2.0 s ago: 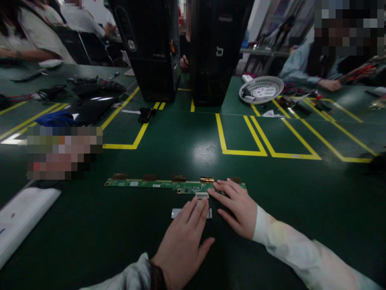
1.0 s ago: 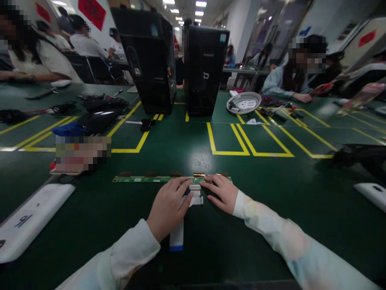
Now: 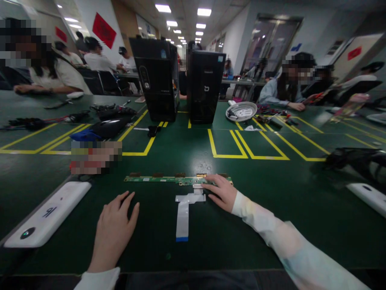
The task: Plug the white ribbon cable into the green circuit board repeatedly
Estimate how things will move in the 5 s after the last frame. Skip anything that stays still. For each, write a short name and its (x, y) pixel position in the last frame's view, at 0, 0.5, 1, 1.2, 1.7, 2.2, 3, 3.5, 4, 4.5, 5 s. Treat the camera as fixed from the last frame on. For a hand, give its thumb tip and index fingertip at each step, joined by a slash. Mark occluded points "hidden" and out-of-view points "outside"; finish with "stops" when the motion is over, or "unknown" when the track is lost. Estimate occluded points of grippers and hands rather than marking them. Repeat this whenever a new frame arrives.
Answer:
long green circuit board: (179, 180) (179, 180) (214, 184) (251, 195) (287, 200) (307, 179) (305, 168) (308, 170) stops
white ribbon cable: (184, 210) (184, 211) (218, 216) (245, 220) (268, 206) (289, 179) (288, 166) (288, 171) (245, 168) (179, 194) (166, 213)
right hand: (210, 196)/(201, 187) (204, 205)/(195, 192) (240, 216)/(230, 201) (271, 236)/(261, 216) (289, 234)/(285, 214) (301, 192)/(305, 189) (302, 176)/(306, 176) (303, 176)/(306, 178) (257, 172)/(255, 167) (196, 193)/(191, 184) (186, 206)/(179, 195)

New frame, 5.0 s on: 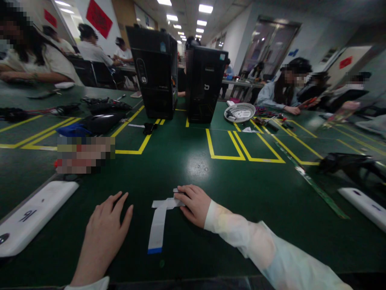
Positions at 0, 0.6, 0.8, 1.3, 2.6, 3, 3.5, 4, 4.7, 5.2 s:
long green circuit board: (303, 174) (303, 174) (303, 174) (306, 175) hidden (267, 184) (206, 176) (176, 177) stops
left hand: (132, 208)/(125, 195) (132, 208)/(125, 195) (132, 208)/(124, 195) (132, 208)/(125, 194) (132, 208)/(125, 195) (132, 208)/(125, 194) (132, 208)/(126, 194) (132, 208)/(126, 194) (131, 208)/(125, 194) (146, 211)/(148, 194)
right hand: (182, 208)/(174, 197) (228, 174)/(225, 163) (273, 169)/(279, 163) (292, 176)/(300, 176) unknown

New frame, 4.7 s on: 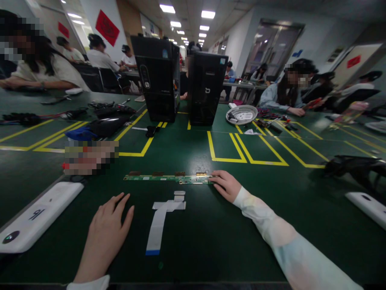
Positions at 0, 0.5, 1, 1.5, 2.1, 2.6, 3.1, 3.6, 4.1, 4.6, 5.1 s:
white ribbon cable: (160, 218) (160, 218) (168, 209) (187, 208) (187, 203) (187, 203) (187, 203) (187, 204) (187, 206) (185, 209) (185, 209)
left hand: (133, 209)/(127, 196) (147, 212)/(149, 195) (186, 219)/(195, 205) (201, 209)/(204, 196) (205, 216)/(204, 194) (206, 215)/(203, 193) (205, 214)/(204, 193) (209, 213)/(204, 191) (204, 207)/(204, 188) (157, 213)/(161, 195) (141, 211)/(141, 194)
right hand: (216, 185)/(209, 180) (212, 192)/(205, 184) (211, 193)/(205, 184) (211, 194)/(205, 185) (212, 195)/(205, 185) (211, 196)/(205, 184) (211, 199)/(205, 184) (211, 199)/(205, 184) (211, 196)/(205, 184) (211, 196)/(205, 183) (214, 191)/(205, 187)

